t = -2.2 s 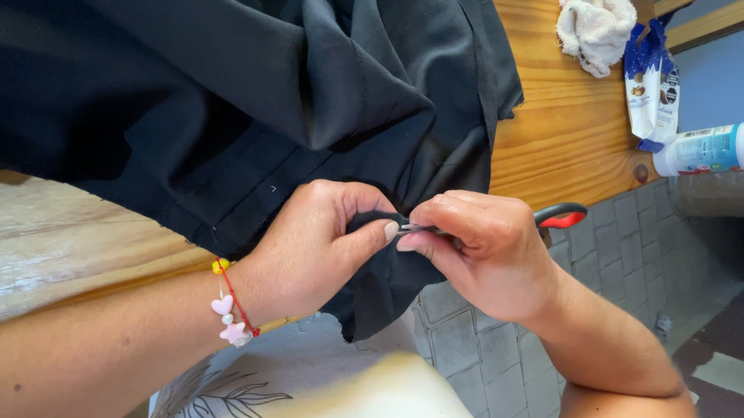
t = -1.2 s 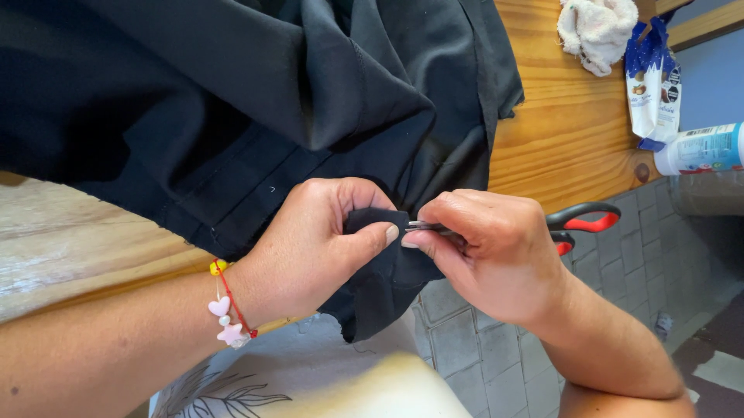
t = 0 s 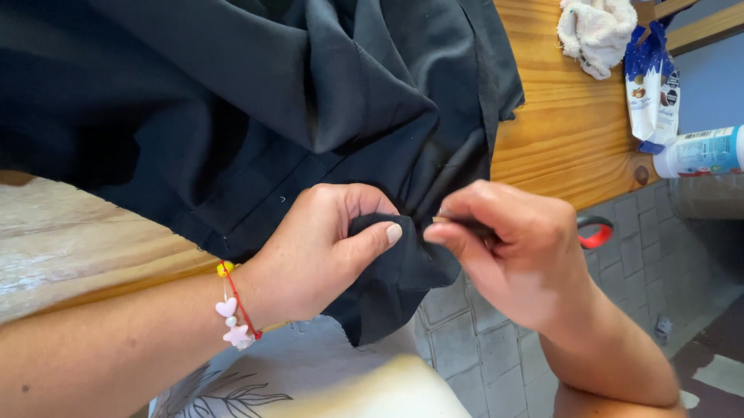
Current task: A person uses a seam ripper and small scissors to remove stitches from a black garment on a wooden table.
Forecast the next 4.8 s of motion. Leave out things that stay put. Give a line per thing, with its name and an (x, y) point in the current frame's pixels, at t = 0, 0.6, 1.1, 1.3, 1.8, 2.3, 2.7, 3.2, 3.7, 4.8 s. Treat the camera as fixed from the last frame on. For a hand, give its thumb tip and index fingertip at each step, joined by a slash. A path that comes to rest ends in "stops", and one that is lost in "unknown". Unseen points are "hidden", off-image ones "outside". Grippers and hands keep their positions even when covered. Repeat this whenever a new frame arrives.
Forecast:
black garment: (294, 123) (295, 122) (296, 123) (296, 123) (295, 124) (295, 123) (292, 123) (297, 121) (275, 105) (278, 95)
scissors with red and black handles: (523, 230) (491, 242) (485, 237) (488, 231) (498, 218) (507, 228) (477, 240) (488, 232) (458, 264) (455, 237)
left hand: (395, 228)/(399, 244) (401, 226)/(394, 241) (372, 239)/(401, 243) (384, 233)/(410, 227) (406, 233)/(395, 232) (393, 230)/(380, 242) (398, 239)/(384, 241) (417, 241)/(400, 236) (382, 242)/(401, 237) (417, 242)/(393, 245)
right hand: (423, 231)/(444, 230) (427, 236)/(432, 248) (430, 221)/(449, 244) (436, 213)/(457, 237) (448, 199)/(465, 223) (410, 237)/(437, 220) (426, 236)/(440, 244) (444, 227)/(455, 239) (419, 254)/(447, 268) (445, 232)/(411, 213)

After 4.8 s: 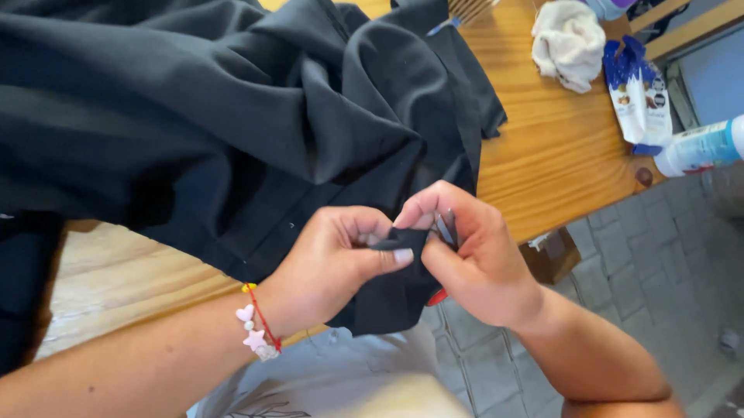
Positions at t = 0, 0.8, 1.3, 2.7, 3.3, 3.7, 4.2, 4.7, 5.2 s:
black garment: (285, 142) (295, 153) (295, 154) (291, 146) (302, 158) stops
scissors with red and black handles: (445, 246) (451, 252) (453, 255) (460, 238) (512, 258) (514, 265) (515, 268) (507, 249) (460, 265)
left hand: (413, 253)/(392, 258) (397, 240)/(392, 252) (391, 259)/(358, 269) (401, 258)/(401, 256) (397, 250)/(396, 252) (399, 257)/(397, 258) (401, 257)/(399, 258) (396, 251)/(392, 255) (386, 264)/(374, 268)
right hand: (437, 243)/(404, 228) (402, 246)/(412, 243) (399, 258)/(413, 252) (406, 231)/(408, 240) (439, 247)/(432, 252) (430, 251)/(429, 251) (431, 250)/(426, 240) (439, 230)/(431, 220) (415, 252)/(441, 262)

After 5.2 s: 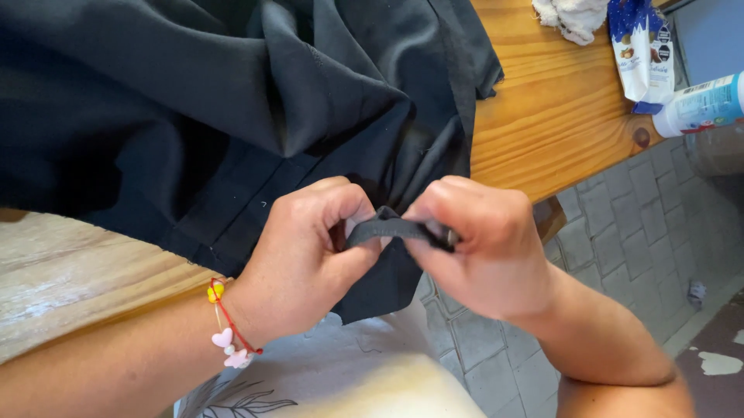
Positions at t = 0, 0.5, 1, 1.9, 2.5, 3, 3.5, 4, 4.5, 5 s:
scissors with red and black handles: (453, 240) (444, 223) (454, 227) (515, 230) (511, 239) (503, 239) (499, 235) (468, 230) (450, 235) (472, 238)
left hand: (371, 241)/(358, 246) (353, 230)/(346, 232) (354, 237)/(379, 226) (386, 227)/(379, 233) (390, 234)/(377, 238) (393, 233)/(379, 238) (390, 226)/(378, 243) (367, 245)/(368, 247) (353, 234)/(345, 225) (359, 227)/(369, 204)
right hand: (403, 227)/(431, 238) (401, 225)/(417, 233) (425, 218)/(391, 209) (446, 213)/(419, 202) (418, 219)/(433, 231) (416, 219)/(424, 223) (425, 228)/(408, 196) (408, 234)/(417, 237) (394, 235)/(400, 238) (421, 216)/(417, 204)

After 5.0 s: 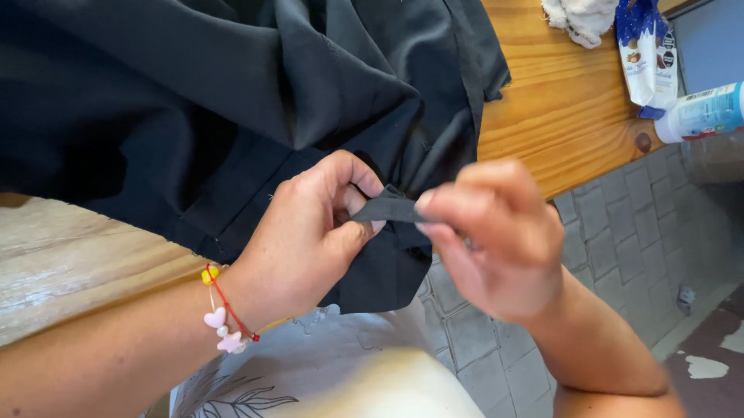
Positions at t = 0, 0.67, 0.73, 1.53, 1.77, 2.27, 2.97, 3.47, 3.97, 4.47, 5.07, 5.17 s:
black garment: (281, 116) (282, 116) (282, 117) (280, 117) (280, 118) (280, 118) (285, 118) (258, 111) (237, 108) (231, 105) (226, 109) (226, 111)
scissors with red and black handles: (482, 238) (489, 225) (492, 225) (487, 225) (487, 225) (469, 244) (487, 259) (456, 240) (429, 234) (478, 204) (477, 183) (472, 184)
left hand: (366, 224)/(377, 202) (407, 253)/(403, 256) (410, 258)/(409, 256) (361, 251)/(404, 266) (356, 259)/(382, 271) (363, 264)/(372, 275) (412, 362)/(375, 334) (378, 334)/(343, 344) (354, 350)/(319, 353) (327, 238)/(338, 224) (349, 200)/(338, 196) (358, 202)/(352, 205)
right hand: (431, 215)/(428, 203) (440, 233)/(428, 240) (440, 235)/(429, 238) (412, 247)/(422, 239) (429, 240)/(439, 243) (445, 256)/(414, 258) (451, 340)/(410, 329) (412, 330)/(411, 337) (409, 331)/(439, 322) (391, 227)/(414, 192) (436, 141)/(436, 141) (434, 138)/(435, 143)

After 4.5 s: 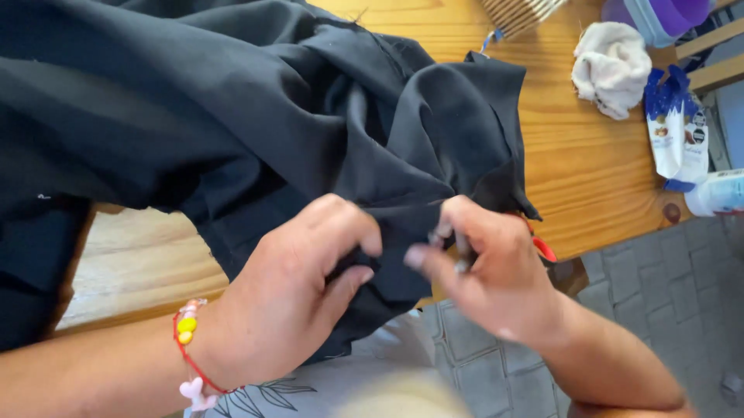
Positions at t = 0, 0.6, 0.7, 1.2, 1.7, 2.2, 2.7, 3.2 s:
scissors with red and black handles: (494, 253) (494, 235) (490, 235) (489, 232) (483, 219) (454, 214) (487, 226) (476, 235)
left hand: (357, 267)/(369, 256) (380, 236)/(371, 232) (388, 239)/(381, 241) (388, 228)/(361, 257) (382, 231)/(374, 250) (379, 226)/(379, 228) (379, 212)/(335, 251) (380, 228)/(406, 242)
right hand: (413, 264)/(437, 235) (461, 195)/(461, 194) (460, 192)/(460, 196) (429, 196)/(453, 219) (422, 190)/(448, 214) (400, 214)/(387, 209) (456, 239)/(395, 232) (398, 257)/(399, 239)

